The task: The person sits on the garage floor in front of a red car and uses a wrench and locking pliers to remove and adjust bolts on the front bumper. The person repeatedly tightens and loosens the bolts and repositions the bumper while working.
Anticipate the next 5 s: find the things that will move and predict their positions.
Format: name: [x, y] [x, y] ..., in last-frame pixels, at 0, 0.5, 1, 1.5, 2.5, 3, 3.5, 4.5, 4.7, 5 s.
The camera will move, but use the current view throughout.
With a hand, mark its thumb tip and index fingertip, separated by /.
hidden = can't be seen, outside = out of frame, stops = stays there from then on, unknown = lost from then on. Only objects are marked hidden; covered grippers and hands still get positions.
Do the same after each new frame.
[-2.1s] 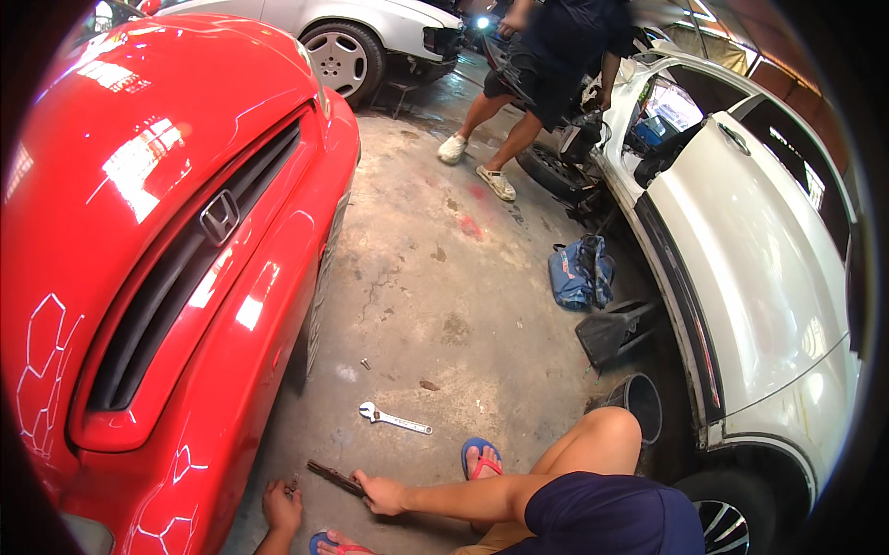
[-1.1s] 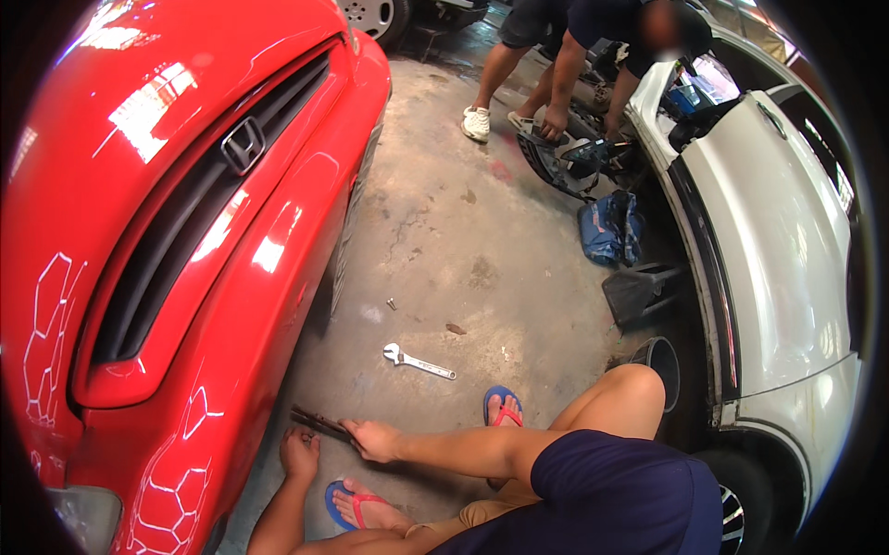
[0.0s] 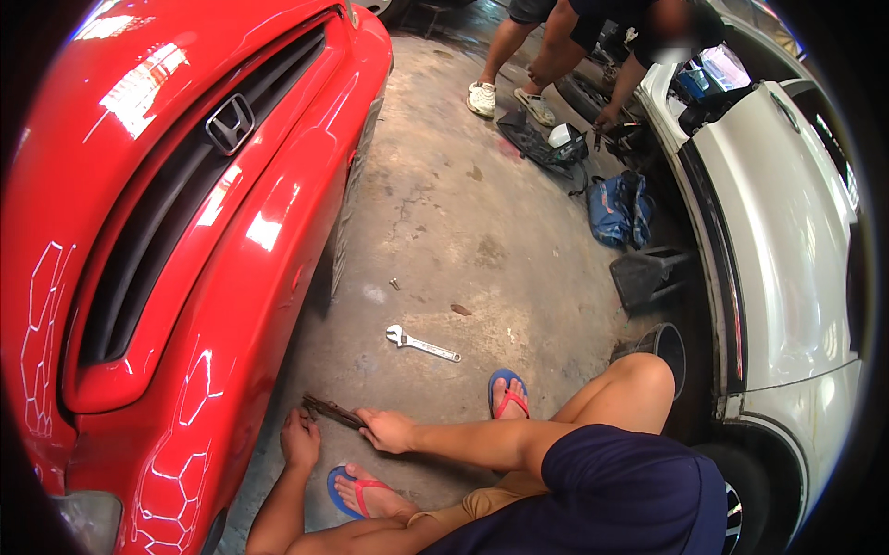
rusty locking pliers: [338, 413] [340, 407] [345, 409] [344, 409] [326, 404] [325, 407] [353, 397] [364, 395] stops
left hand: [313, 425]/[305, 420] [320, 416]/[306, 408] [304, 418]/[297, 405] [310, 416]/[302, 408] [312, 412]/[303, 410] [310, 412]/[302, 408] [311, 411]/[303, 407] [322, 406]/[322, 398] stops
right hand: [363, 432]/[360, 418] [364, 426]/[362, 412] [370, 430]/[368, 415] [364, 430]/[359, 413] [349, 421]/[338, 402] [354, 421]/[345, 403] [372, 413]/[372, 402] [657, 507]/[650, 490] [660, 505]/[656, 491] [652, 517]/[650, 504]

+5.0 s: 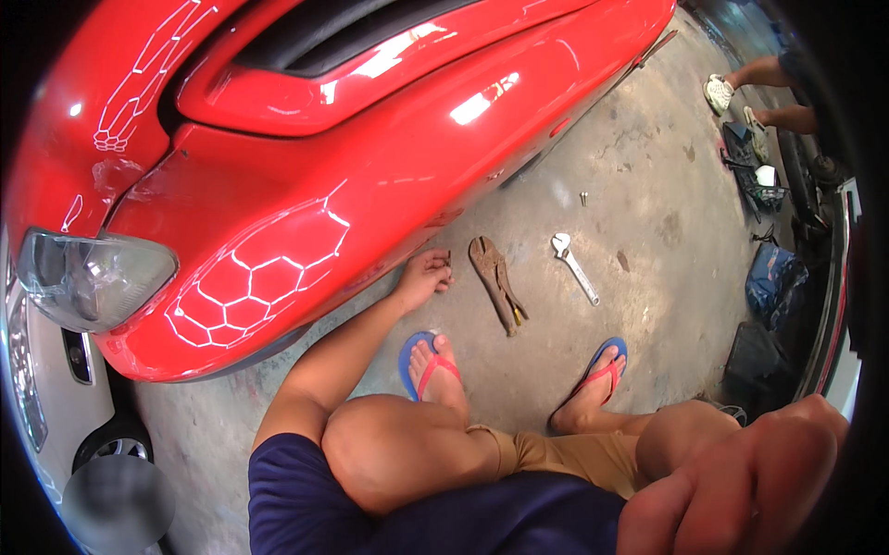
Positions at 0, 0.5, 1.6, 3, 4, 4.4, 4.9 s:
rusty locking pliers: [496, 282] [496, 282] [495, 277] [482, 281] [463, 281] [468, 276] [509, 304]
small metal bracket with bolt: [446, 259] [447, 261] [452, 282] [446, 280] [453, 273] [452, 270] [458, 256]
left hand: [448, 272]/[449, 259] [451, 266]/[449, 256] [461, 280]/[461, 282] [450, 284]/[448, 274] [450, 281]/[444, 275] [449, 278]/[444, 271] [458, 264]/[460, 264]
right hand: [754, 543]/[744, 536] [688, 304]/[681, 318] [486, 301]/[499, 279] [501, 311]/[499, 281] [487, 308]/[482, 278] [490, 306]/[493, 281] [545, 273]/[552, 261]

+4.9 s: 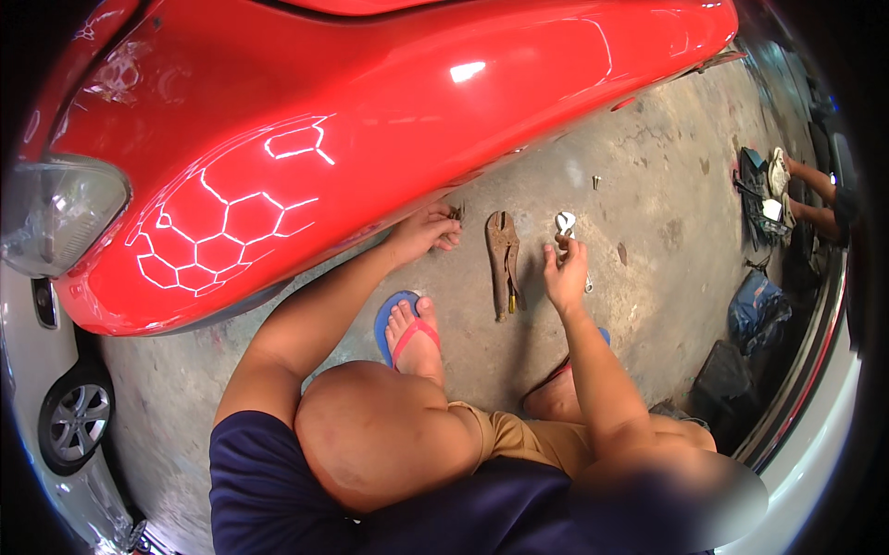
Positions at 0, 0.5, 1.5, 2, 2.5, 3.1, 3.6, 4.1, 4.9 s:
silver adjustable wrench: [571, 244] [571, 244] [571, 244] [571, 244] [561, 250] [539, 253] [570, 255] [570, 254] [578, 244]
small metal bracket with bolt: [456, 215] [506, 224] [566, 235] [510, 229] [509, 224] [522, 221] [553, 204] [549, 208] [561, 234]
left hand: [455, 223]/[457, 224] [501, 236]/[505, 227] [544, 257]/[553, 226] [514, 237]/[518, 211] [506, 229]/[516, 209] [521, 217]/[536, 207] [546, 210]/[565, 185] [545, 216]/[564, 195] [554, 199]/[576, 221]
right hand: [544, 248]/[553, 237] [509, 243]/[512, 225] [570, 260]/[565, 235] [528, 243]/[522, 244] [557, 264]/[565, 255] [532, 255]/[537, 247] [580, 256]/[548, 257] [574, 258]/[540, 258] [574, 247]/[559, 265]

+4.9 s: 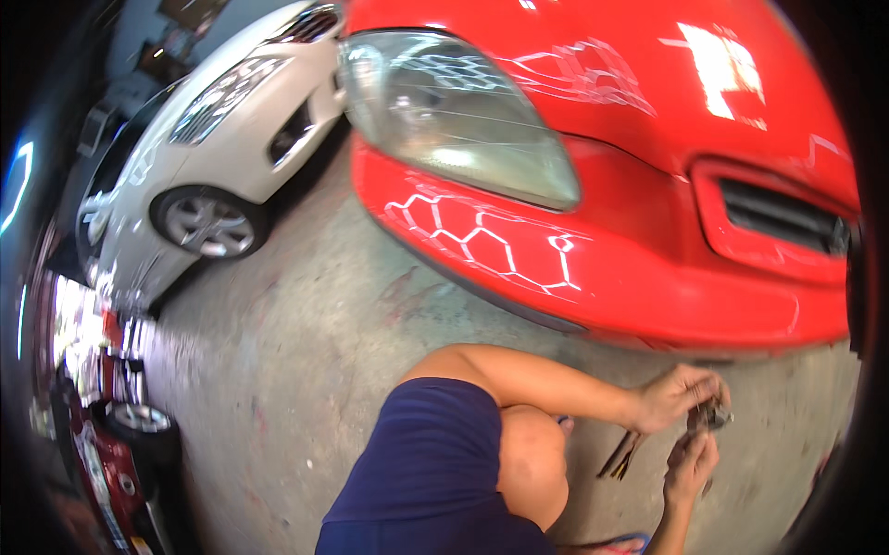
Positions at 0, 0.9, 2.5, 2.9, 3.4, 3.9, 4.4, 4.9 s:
rusty locking pliers: [624, 450] [624, 450] [626, 435] [630, 424] [615, 422] [609, 429] [629, 429] [619, 432]
silver adjustable wrench: [704, 433] [684, 445] [689, 456] stops
small metal bracket with bolt: [706, 411] [690, 423] [643, 385] [631, 371] [611, 379] [600, 376] hidden hidden
left hand: [716, 385]/[717, 409] [702, 410]/[687, 426] [653, 383]/[652, 381] [631, 376]/[631, 365] [617, 387]/[620, 375] [603, 380]/[603, 372] [599, 417]/[621, 407] [604, 436]/[620, 430]
right hand: [701, 433]/[683, 444] [682, 452]/[669, 456] [608, 458]/[618, 458] [626, 455]/[623, 444] [604, 453]/[616, 442] [608, 453]/[609, 450] [599, 469]/[612, 473] [593, 461]/[597, 473]

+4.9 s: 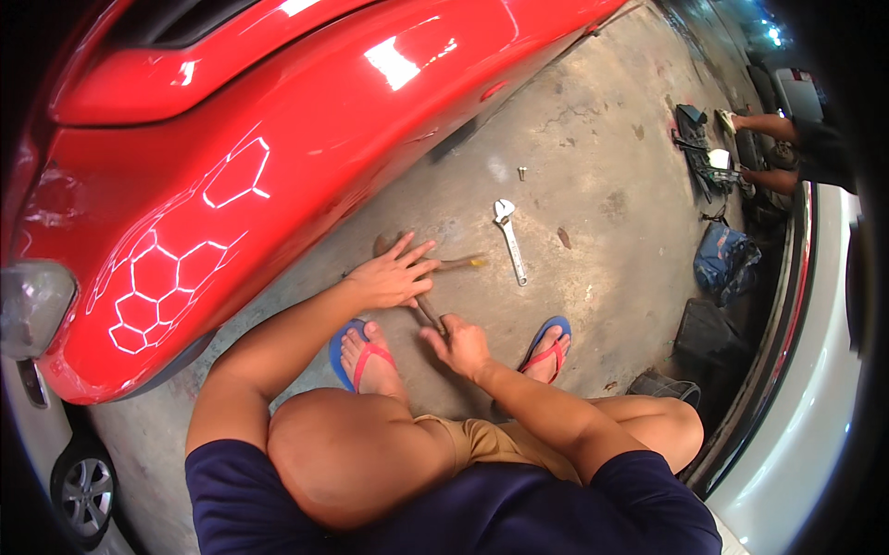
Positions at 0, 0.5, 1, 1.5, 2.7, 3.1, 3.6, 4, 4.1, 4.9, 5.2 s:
rusty locking pliers: [422, 289] [414, 287] [404, 308] [380, 269] [415, 298] [412, 290] [443, 263] [443, 269] [428, 289] [404, 331] [385, 338]
silver adjustable wrench: [511, 241] [511, 241] [511, 241] [508, 233] [479, 267] stops
left hand: [415, 302]/[422, 284] [407, 304]/[417, 249] [411, 332]/[406, 266] [407, 287]/[388, 272] [430, 327]/[402, 317] [437, 246]/[417, 271] [389, 222]/[400, 233] [397, 242]/[404, 253] [404, 242]/[416, 255] [448, 299]/[426, 301] [449, 300]/[418, 317]
right hand: [429, 330]/[446, 331] [445, 311]/[462, 307] [433, 335]/[451, 328] [502, 240]/[514, 223] [436, 305]/[435, 283] [445, 268]/[465, 246] [436, 291]/[441, 287] [443, 291]/[451, 292] [432, 310]/[442, 318] [454, 282]/[468, 308] [451, 307]/[470, 299]

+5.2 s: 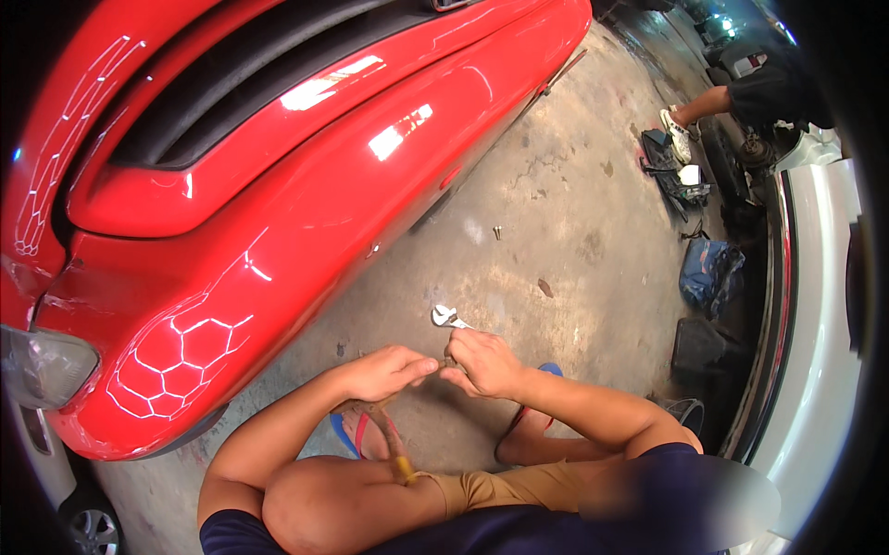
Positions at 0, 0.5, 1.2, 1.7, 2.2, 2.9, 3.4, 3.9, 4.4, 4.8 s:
rusty locking pliers: [381, 404] [382, 389] [398, 384] [374, 387] [365, 369] [339, 386] [343, 391] [429, 359] [440, 382] [431, 375]
small metal bracket with bolt: hidden hidden hidden hidden hidden hidden hidden [361, 363] [355, 341] [369, 338]
left hand: [437, 365]/[410, 382] [436, 350]/[415, 366] [428, 336]/[412, 366] [421, 341]/[399, 368] [408, 348]/[386, 365] [388, 357]/[366, 378] [409, 392]/[385, 399] [360, 361]/[345, 344] [373, 345]/[358, 332] [382, 349]/[372, 330]
right hand: [440, 371]/[457, 361] [440, 357]/[450, 361] [436, 340]/[447, 350] [423, 360]/[436, 344] [414, 364]/[426, 377] [403, 355]/[401, 383] [397, 365]/[360, 406] [449, 390]/[415, 371] [472, 421]/[433, 389] [468, 418]/[424, 381]

